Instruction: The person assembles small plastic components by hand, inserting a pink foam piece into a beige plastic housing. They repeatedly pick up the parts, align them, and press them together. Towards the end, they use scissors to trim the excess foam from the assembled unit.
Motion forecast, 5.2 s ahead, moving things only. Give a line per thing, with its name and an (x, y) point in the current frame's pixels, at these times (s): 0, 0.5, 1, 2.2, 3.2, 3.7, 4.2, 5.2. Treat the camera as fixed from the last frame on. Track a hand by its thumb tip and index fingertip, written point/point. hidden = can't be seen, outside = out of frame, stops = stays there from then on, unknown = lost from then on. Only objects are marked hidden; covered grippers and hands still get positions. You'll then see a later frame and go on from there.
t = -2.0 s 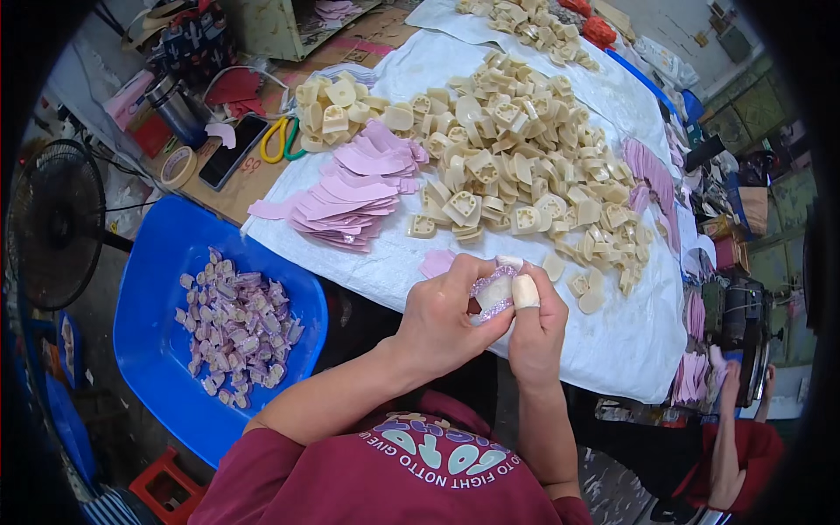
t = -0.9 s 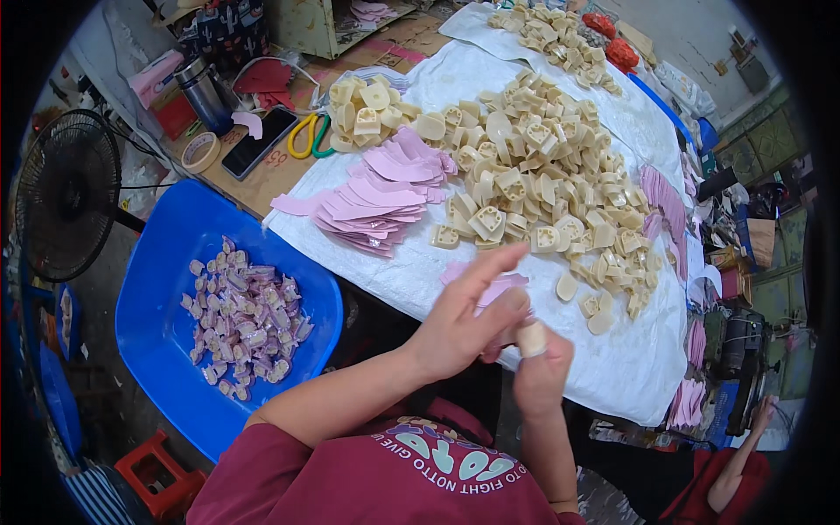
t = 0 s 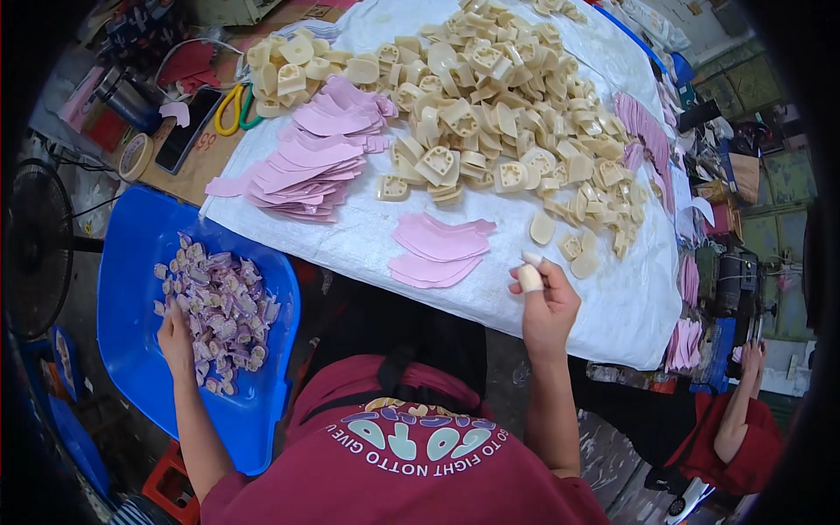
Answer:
beige plastic heel block: (541, 228) (541, 228) (541, 228) (541, 228) (527, 232) (460, 291) (495, 279) (498, 265)
curved pink strip: (444, 238) (432, 238) (476, 248) (502, 233) (517, 227) (536, 245) (557, 257) hidden
left hand: (176, 306)/(188, 321) (273, 240)/(266, 212) (405, 250)/(425, 217) (433, 259)/(454, 245) (437, 189)/(461, 190) (457, 205)/(477, 202) (466, 223)/(493, 212) (474, 257)/(484, 249)
right hand: (524, 275)/(525, 254) (453, 247)/(458, 240) (486, 245)/(491, 241) (473, 236)/(475, 235) (526, 248)/(541, 225) (448, 304)/(459, 267) (502, 285)/(532, 273) (514, 290)/(522, 275)

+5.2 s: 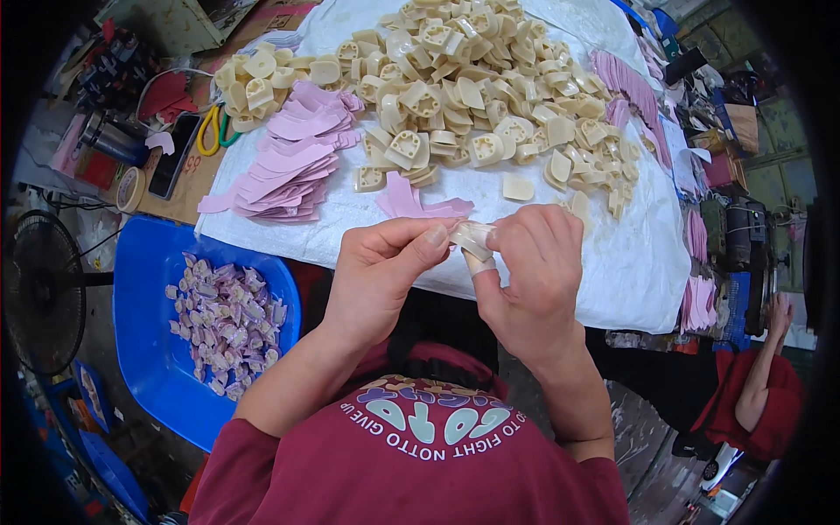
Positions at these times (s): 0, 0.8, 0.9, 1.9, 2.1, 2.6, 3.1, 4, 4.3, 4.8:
beige plastic heel block: (471, 239) (468, 251) (467, 250) (470, 278) (471, 270) (470, 233) (469, 243) (460, 243) (464, 249) (484, 236)
curved pink strip: hidden (450, 255) (445, 257) (489, 259) (493, 261) (481, 241) (480, 251) (465, 247) (471, 251) (472, 237)
left hand: (442, 234)/(456, 225) (439, 234)/(461, 220) (435, 240)/(460, 225) (441, 291)/(452, 281) (443, 286)/(463, 274) (450, 247)/(462, 234) (458, 253)/(462, 243) (442, 253)/(450, 243) (445, 264)/(457, 252) (457, 247)/(462, 205)
right hand: (492, 263)/(495, 246) (464, 260)/(476, 248) (464, 261)/(475, 249) (508, 271)/(491, 240) (514, 274)/(498, 254) (494, 261)/(485, 237) (493, 268)/(488, 237) (474, 274)/(482, 253) (486, 281)/(487, 239) (501, 254)/(517, 245)

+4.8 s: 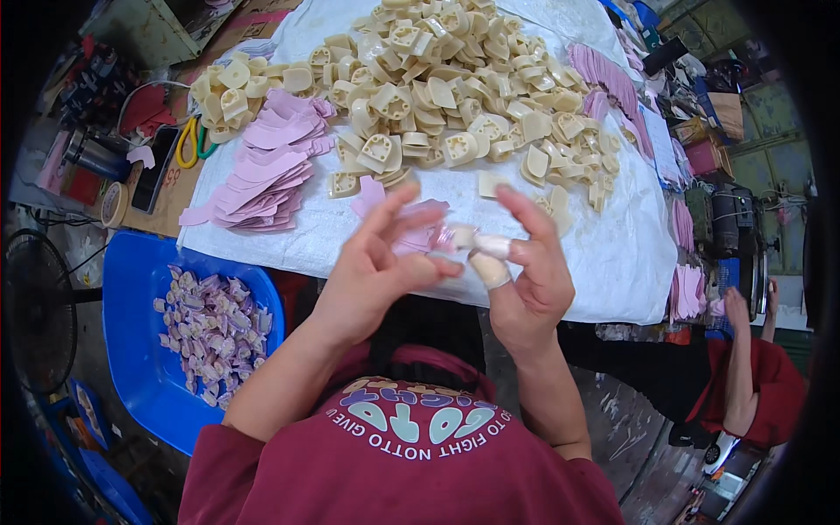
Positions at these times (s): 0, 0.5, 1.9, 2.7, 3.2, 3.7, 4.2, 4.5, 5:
beige plastic heel block: (455, 238) (416, 250) (422, 251) (437, 271) (421, 245) (423, 247) (414, 296) hidden hidden
curved pink strip: (444, 239) (408, 266) (425, 253) (437, 282) (426, 256) (432, 247) (418, 312) hidden hidden
left hand: (429, 250)/(434, 208) (379, 218)/(434, 187) (426, 284)/(426, 180) (439, 287)/(426, 250) (446, 256)/(411, 236) (406, 241)/(402, 198) (410, 244)/(440, 225) (225, 239)/(242, 222) (216, 282)/(194, 262)
right hand: (475, 255)/(490, 245) (432, 257)/(422, 208) (462, 231)/(443, 202) (472, 247)/(450, 239) (452, 222)/(428, 211) (441, 262)/(426, 273) (425, 270)/(407, 299) (377, 277)/(372, 286) (410, 237)/(415, 226)

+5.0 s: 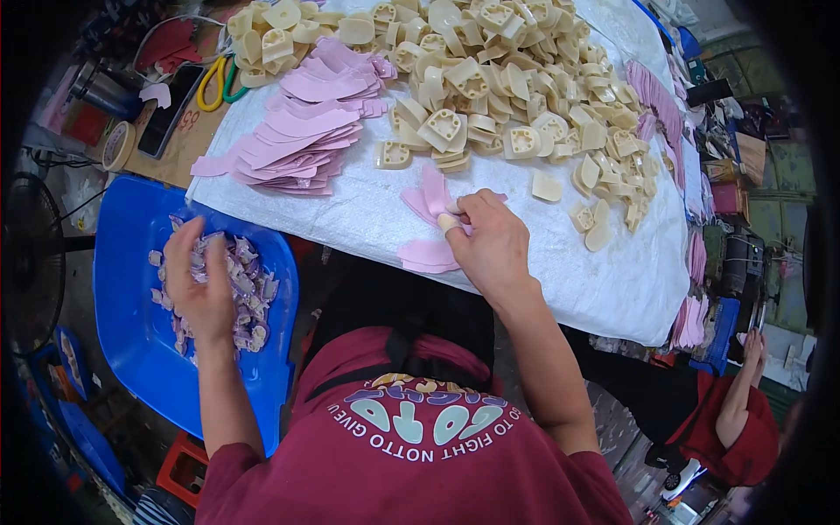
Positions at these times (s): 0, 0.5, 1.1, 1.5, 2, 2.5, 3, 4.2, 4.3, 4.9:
beige plastic heel block: (546, 188) (546, 188) (541, 183) (493, 249) (482, 254) (486, 242) (477, 263) (462, 247) (479, 263) (484, 244)
curved pink strip: (444, 201) (500, 193) (456, 205) (457, 208) (461, 219) (482, 226) (463, 277) (515, 239) (533, 246) (498, 236)
left hand: (227, 245)/(203, 220) (406, 244)/(421, 222) (422, 186)/(436, 177) (421, 183)/(454, 172) (442, 198)/(479, 186) (448, 222)/(467, 216) (463, 253)/(462, 251) (452, 271)/(456, 251) (457, 282)/(466, 266) (462, 263)/(486, 252)
right hand: (452, 222)/(459, 212) (512, 222)/(507, 217) (559, 197)/(560, 173) (500, 259)/(528, 240) (490, 266)/(520, 252) (503, 268)/(517, 252) (495, 275)/(508, 265) (489, 289)/(555, 205) (510, 279)/(545, 204) (503, 265)/(493, 241)

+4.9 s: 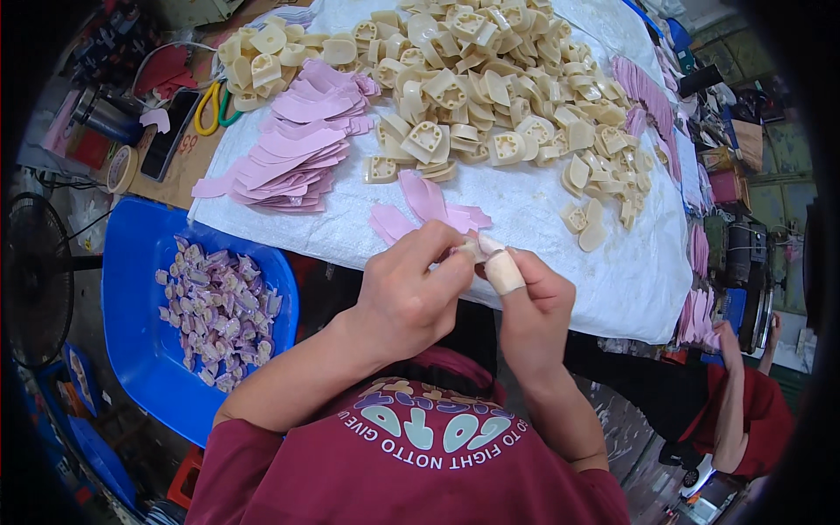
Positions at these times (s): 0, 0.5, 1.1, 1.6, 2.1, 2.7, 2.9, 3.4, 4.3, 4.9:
beige plastic heel block: (469, 251) (474, 255) (468, 263) (445, 246) (443, 274) (450, 251) (451, 255) (452, 250) (456, 268) (450, 245)
curved pink strip: (474, 241) (486, 267) (472, 254) (427, 259) (448, 250) (444, 236) (442, 241) (451, 249) (462, 272) (452, 257)
left hand: (449, 271)/(470, 258) (459, 267)/(468, 256) (466, 267)/(462, 260) (419, 219)/(455, 212) (428, 231)/(431, 182) (434, 229)/(437, 181) (437, 247)/(440, 182) (462, 283)/(431, 170) (458, 288)/(446, 251) (463, 257)/(436, 234)
right hand: (489, 270)/(479, 247) (498, 267)/(479, 244) (484, 271)/(494, 256) (460, 276)/(485, 265) (450, 256)/(436, 216) (450, 266)/(455, 218) (456, 271)/(451, 218) (467, 264)/(449, 214) (490, 251)/(473, 242) (481, 236)/(465, 215)

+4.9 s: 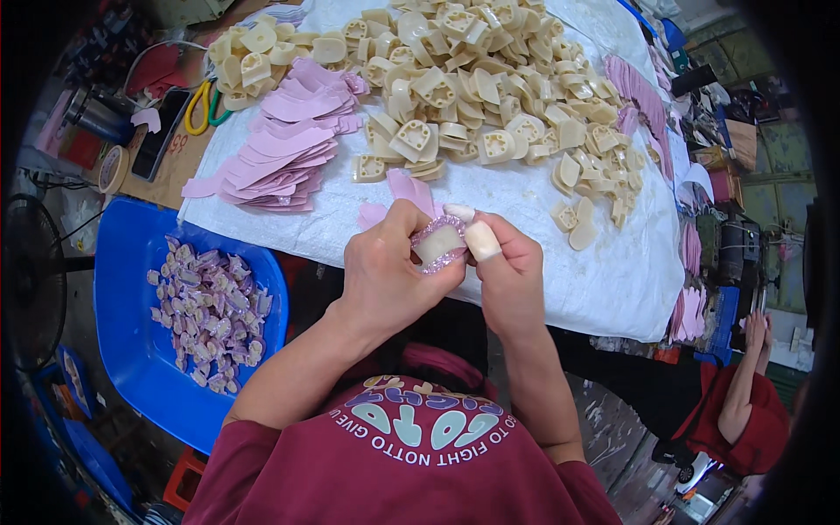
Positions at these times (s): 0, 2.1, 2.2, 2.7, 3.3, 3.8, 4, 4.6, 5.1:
right hand: (471, 236)/(455, 214) (533, 241)/(533, 227) (525, 240)/(529, 226) (518, 242)/(522, 225) stops

